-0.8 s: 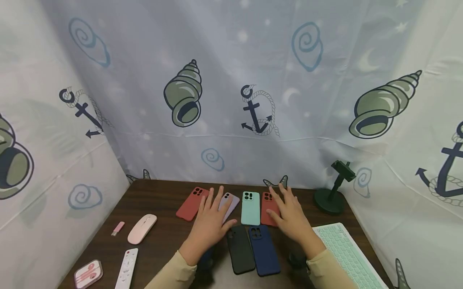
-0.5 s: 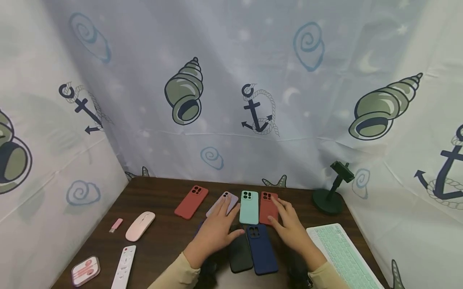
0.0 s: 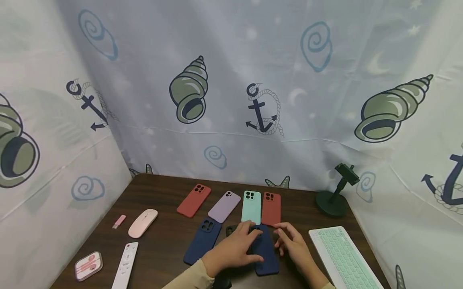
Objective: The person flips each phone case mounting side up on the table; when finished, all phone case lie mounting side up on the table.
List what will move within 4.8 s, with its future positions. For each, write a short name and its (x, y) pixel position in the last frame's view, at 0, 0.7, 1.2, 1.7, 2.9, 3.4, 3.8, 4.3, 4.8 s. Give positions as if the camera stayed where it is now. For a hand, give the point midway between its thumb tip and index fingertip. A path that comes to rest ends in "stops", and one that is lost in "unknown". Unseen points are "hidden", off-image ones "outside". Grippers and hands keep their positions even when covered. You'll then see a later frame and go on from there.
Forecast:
navy blue phone case: (265, 253) (267, 250) (267, 247) (267, 247) (273, 249) (275, 251) (278, 249) (280, 252) (287, 239)
left hand: (257, 245) (257, 252) (257, 250) (261, 250) (266, 255) (263, 256) (260, 254) (259, 254) (237, 232)
right hand: (269, 227) (270, 230) (268, 233) (267, 233) (268, 236) (269, 235) (273, 232) (273, 231) (248, 223)

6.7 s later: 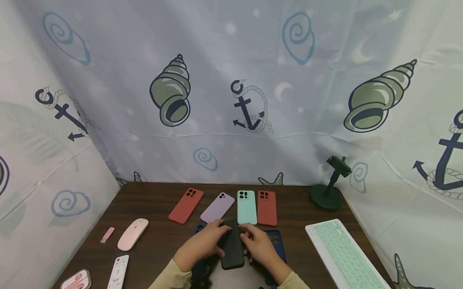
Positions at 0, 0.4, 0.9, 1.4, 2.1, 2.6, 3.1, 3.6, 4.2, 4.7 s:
black phone case: (231, 246) (234, 245) (231, 247) (226, 247) (223, 250) (226, 252) (227, 252) (227, 253) (231, 257) (235, 256)
left hand: (223, 241) (229, 235) (232, 231) (230, 230) (228, 230) (228, 231) (224, 233) (219, 238) (221, 245) (223, 245)

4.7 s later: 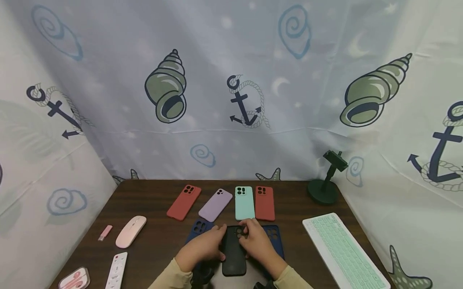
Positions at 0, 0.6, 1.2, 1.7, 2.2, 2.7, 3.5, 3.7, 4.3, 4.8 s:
navy blue phone case: (198, 230) (198, 230) (198, 230) (195, 248) (195, 248) (195, 248) (194, 245) (193, 244) (189, 243) (194, 248)
left hand: (221, 241) (201, 219) (182, 225) (186, 230) (188, 231) (188, 232) (188, 228) (190, 228) (187, 226) (189, 232)
right hand: (234, 232) (223, 228) (204, 233) (205, 235) (205, 233) (204, 233) (198, 233) (198, 234) (201, 234) (200, 240)

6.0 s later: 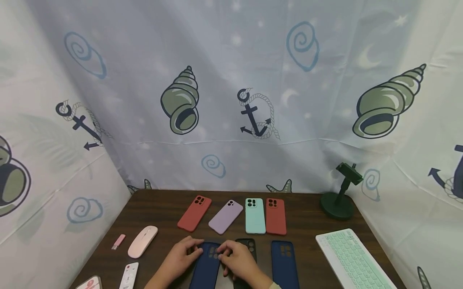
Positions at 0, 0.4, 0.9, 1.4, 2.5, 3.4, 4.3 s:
left hand: (198, 245) (192, 231) (192, 209) (192, 215) (194, 215) (191, 209) (183, 212)
right hand: (212, 254) (204, 242) (196, 210) (198, 211) stops

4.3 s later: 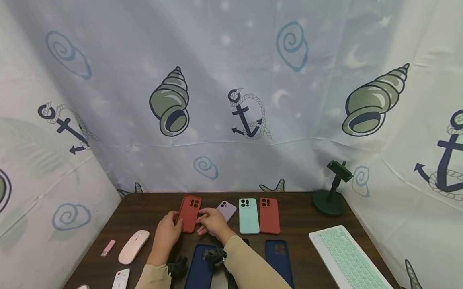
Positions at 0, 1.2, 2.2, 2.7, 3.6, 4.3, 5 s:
lavender phone case: (226, 211) (226, 211) (219, 217) (219, 217) (219, 214) (213, 211) (214, 217)
left hand: (175, 216) (197, 211) (208, 220) (208, 220) (212, 224) (203, 214) (198, 225)
right hand: (193, 215) (204, 208) (220, 220) (219, 219) (216, 221) (214, 220) (213, 224)

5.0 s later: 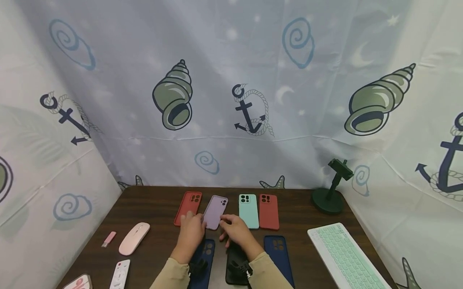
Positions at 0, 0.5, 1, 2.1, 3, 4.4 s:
left hand: (199, 220) (202, 211) (230, 212) (239, 215) (238, 214) (239, 207)
right hand: (214, 219) (214, 217) (232, 209) (248, 208) (249, 204) (244, 206)

